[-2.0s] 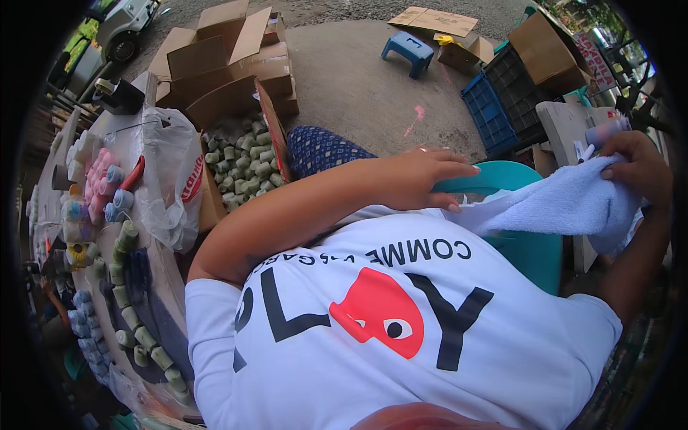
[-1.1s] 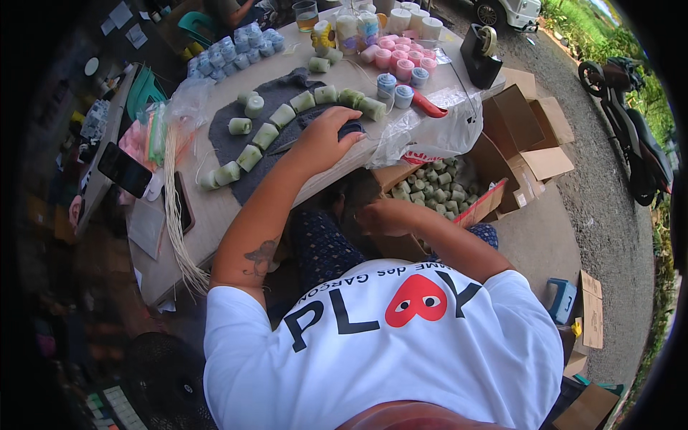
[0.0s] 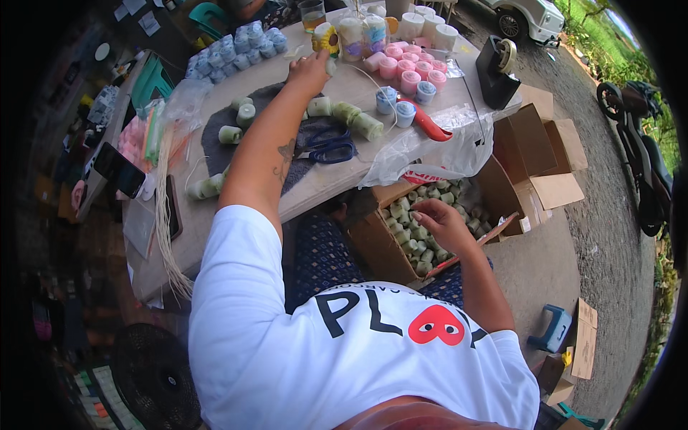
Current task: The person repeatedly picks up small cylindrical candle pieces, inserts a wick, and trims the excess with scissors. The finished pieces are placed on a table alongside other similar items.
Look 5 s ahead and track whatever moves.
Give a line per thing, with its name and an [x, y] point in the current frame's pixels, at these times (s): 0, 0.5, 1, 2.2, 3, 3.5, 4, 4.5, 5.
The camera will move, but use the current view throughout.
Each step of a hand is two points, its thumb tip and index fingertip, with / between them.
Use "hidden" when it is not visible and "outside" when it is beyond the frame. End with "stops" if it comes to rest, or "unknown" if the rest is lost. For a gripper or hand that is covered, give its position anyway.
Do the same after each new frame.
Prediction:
blue-handled scissors: [317, 148] [317, 148] [317, 148] [317, 148] [317, 148] [317, 148] [351, 100] [390, 52] [357, 130]
string of green candles on a wick: [317, 107] [325, 106] [279, 127] [271, 135] [274, 138] [287, 160] [269, 140] [293, 186] [268, 145]
small green candle: hidden hidden hidden [296, 197] [320, 221] [318, 229] [315, 239] [321, 241] [320, 236]
left hand: [327, 76]/[326, 56] [340, 78]/[337, 59] [199, 159]/[190, 138] [356, 221]/[357, 215] [245, 34]/[244, 43] [330, 126]/[326, 83] [351, 134]/[359, 126] [370, 57]/[387, 48] [364, 172]/[383, 132]
right hand: [415, 216]/[415, 209] [421, 239]/[420, 234] [412, 254]/[412, 250] [369, 213]/[356, 198] [366, 238]/[348, 232] [355, 253]/[340, 245] [333, 256]/[320, 251] [342, 253]/[329, 248] [344, 246]/[329, 243]

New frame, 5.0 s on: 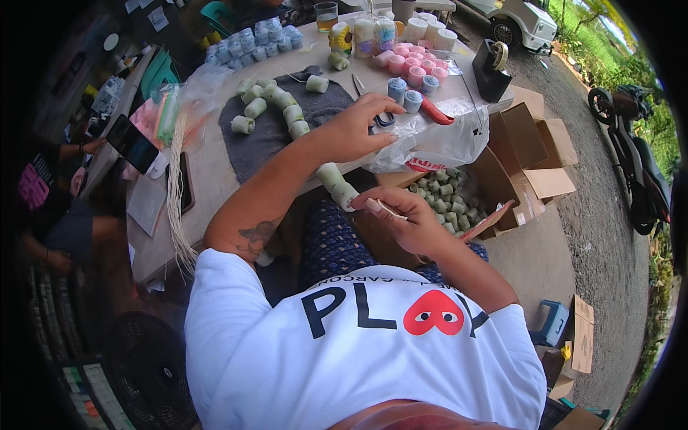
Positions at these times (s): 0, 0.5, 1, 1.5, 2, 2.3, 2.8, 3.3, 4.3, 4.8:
string of green candles on a wick: [295, 118] [301, 141] [314, 149] [301, 121] [303, 92] [306, 112] [308, 105] [311, 105] stops
small green candle: [345, 196] [344, 201] [355, 199] [365, 147] [348, 119] [349, 138] [355, 143] [355, 137] stops
left hand: [384, 142]/[400, 110] outside outside [327, 145]/[338, 114] [285, 84]/[298, 76] [287, 111]/[310, 82] [361, 155]/[362, 123] [373, 164]/[376, 138] [411, 199]/[418, 185] [411, 191]/[411, 187]
right hand: [368, 204]/[353, 204] [372, 207]/[356, 206] [381, 203]/[362, 196] [432, 157]/[408, 160] [431, 159]/[416, 170] [409, 169]/[394, 165] [413, 169]/[406, 158] [408, 173]/[404, 166] [417, 203]/[417, 194] [418, 201]/[420, 193]

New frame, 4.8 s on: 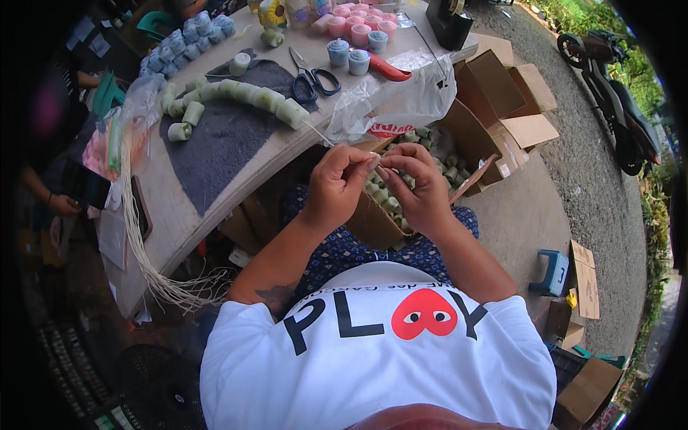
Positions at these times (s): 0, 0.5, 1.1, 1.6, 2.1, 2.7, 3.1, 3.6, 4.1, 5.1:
blue-handled scissors: [308, 76] [308, 76] [308, 76] [308, 76] [308, 76] [308, 76] [308, 76] [308, 76] [308, 76] [323, 91]
string of green candles on a wick: [242, 92] [242, 93] [238, 92] [237, 92] [237, 92] [238, 91] [236, 92] [229, 90] [213, 95] [202, 103]
small green candle: [294, 114] [294, 115] [292, 113] [292, 114] [292, 114] [293, 114] [293, 116] [307, 116] [269, 154] [308, 174]
left hand: [372, 163]/[371, 159] [364, 157]/[357, 154] [352, 149]/[354, 150] [355, 146]/[350, 151] [359, 146]/[349, 152] [354, 152]/[344, 162] [346, 173]/[340, 174] [284, 120]/[306, 97] [290, 172]/[261, 127] [324, 177]/[313, 151]
right hand: [383, 173]/[384, 163] [376, 169]/[376, 163] [363, 163]/[360, 153] [368, 163]/[357, 158] [368, 163]/[368, 151] [365, 168]/[360, 154] [371, 188]/[369, 180] [376, 115]/[363, 104] [277, 156]/[264, 134] [341, 104]/[342, 86]

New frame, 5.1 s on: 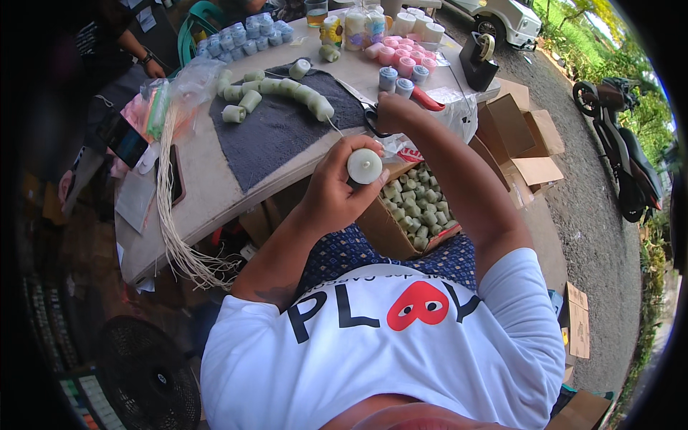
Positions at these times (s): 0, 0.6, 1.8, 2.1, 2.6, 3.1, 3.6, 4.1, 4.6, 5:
blue-handled scissors: [368, 110] [547, 174] [500, 176] [468, 161] [447, 176] [389, 187] [424, 177] [379, 101] [385, 102] [385, 102]
small green candle: [364, 167] [381, 159] [382, 155] [389, 151] [344, 118] [347, 125] [349, 68] [356, 50] stops
small green candle: [321, 109] [321, 109] [321, 109] [321, 109] [321, 109] [321, 109] [321, 109] [331, 109] [336, 124] [335, 135]
left hand: [376, 172]/[373, 149] [386, 163]/[382, 148] [388, 156]/[384, 139] [392, 160]/[389, 140] [358, 121]/[361, 115] [328, 115]/[353, 111] [352, 72]/[331, 58] [314, 117]/[336, 100] [323, 131]/[340, 112] [319, 140]/[341, 124]
right hand: [382, 124]/[384, 108] [482, 171]/[525, 132] [426, 176]/[455, 133] [418, 176]/[446, 135] [436, 205]/[420, 171] [392, 186]/[375, 199] [408, 188]/[411, 183] [394, 121]/[380, 104] [356, 161]/[346, 150] [386, 176]/[384, 167]

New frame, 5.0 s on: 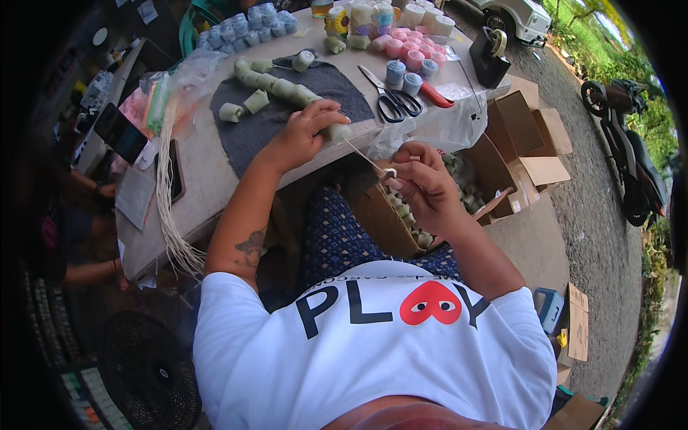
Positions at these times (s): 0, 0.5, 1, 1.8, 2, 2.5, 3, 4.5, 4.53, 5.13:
small green candle: [338, 131] [331, 116] [376, 144] [367, 144] [371, 148] [373, 151] [361, 142] [366, 126] [365, 125] [348, 128]
left hand: [322, 135]/[345, 119] [383, 151]/[384, 141] [405, 173]/[413, 157] [394, 159]/[400, 154] [392, 158]/[400, 153] [393, 162]/[390, 167] [392, 158]/[383, 163] [390, 158]/[386, 162] [390, 159]/[386, 162] [389, 166]/[386, 170]
right hand: [391, 177]/[388, 168] [401, 162]/[395, 155] [411, 167]/[406, 158] [405, 178]/[400, 173] [402, 176]/[403, 166] [401, 179]/[402, 171] [398, 173]/[392, 168] [399, 169]/[398, 154] [398, 171]/[397, 154] [410, 186]/[403, 169]

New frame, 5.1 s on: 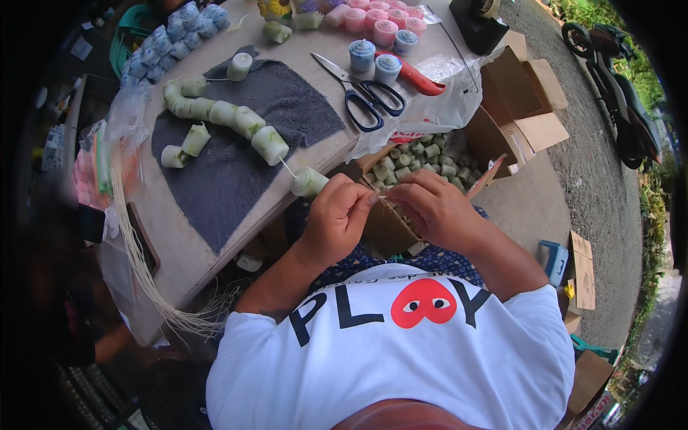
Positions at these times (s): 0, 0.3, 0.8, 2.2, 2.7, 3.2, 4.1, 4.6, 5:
blue-handled scissors: [362, 92] [362, 92] [362, 92] [501, 238] [469, 230] [460, 229] [376, 262] [366, 236] [420, 181]
string of green candles on a wick: [222, 113] [221, 114] [212, 144] [217, 129] [215, 133] [213, 137] [200, 129] [199, 130] [202, 109]
small green candle: [308, 183] [319, 189] [381, 229] [376, 172] [365, 174] [356, 174] [267, 165] [272, 171] [275, 58]
left hand: [373, 195]/[369, 198] [341, 226]/[349, 177] [399, 235]/[391, 201] [371, 175]/[365, 161] [371, 179]/[358, 165] [371, 179]/[361, 165] [221, 165]/[268, 119] [228, 172]/[261, 108] [291, 64]/[263, 50]
right hand: [401, 210]/[390, 194] [412, 220]/[404, 208] [407, 118]/[405, 96] [443, 243]/[476, 176] [430, 235]/[472, 189] [432, 240]/[468, 186] [410, 276]/[358, 267] [361, 249]/[349, 238] [401, 210]/[412, 170]

